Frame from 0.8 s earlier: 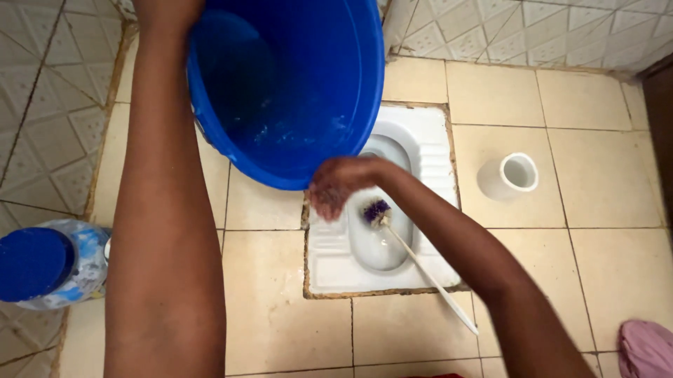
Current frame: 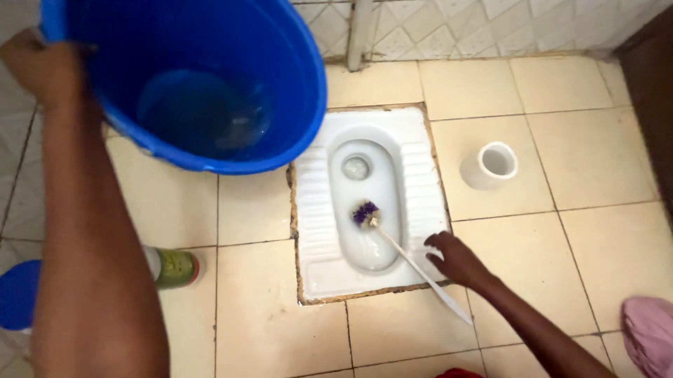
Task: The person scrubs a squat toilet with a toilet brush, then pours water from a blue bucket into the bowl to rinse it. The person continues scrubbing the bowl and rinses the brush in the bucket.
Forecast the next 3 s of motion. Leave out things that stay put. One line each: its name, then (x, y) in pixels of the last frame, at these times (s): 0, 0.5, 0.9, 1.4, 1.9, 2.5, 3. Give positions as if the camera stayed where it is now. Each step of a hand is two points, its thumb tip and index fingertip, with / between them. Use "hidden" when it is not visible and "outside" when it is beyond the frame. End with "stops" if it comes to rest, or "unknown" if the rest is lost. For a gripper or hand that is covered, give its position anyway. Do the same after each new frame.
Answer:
blue plastic bucket: (189, 79) (142, 78) (124, 80) (127, 100) stops
white toilet brush with purple bristles: (408, 258) (400, 254) (400, 243) (387, 218) (349, 184) (343, 174) (337, 201)
left hand: (84, 50)/(50, 34) (41, 94)/(17, 82) outside outside (230, 24)/(168, 24) (256, 119)/(236, 97) (248, 119)/(243, 107)
right hand: (427, 254)/(427, 243) (435, 300)/(441, 285) (439, 284)/(437, 268) (415, 235)/(402, 220) (380, 196)/(363, 188) (370, 199)/(362, 193) (379, 221)/(357, 203)

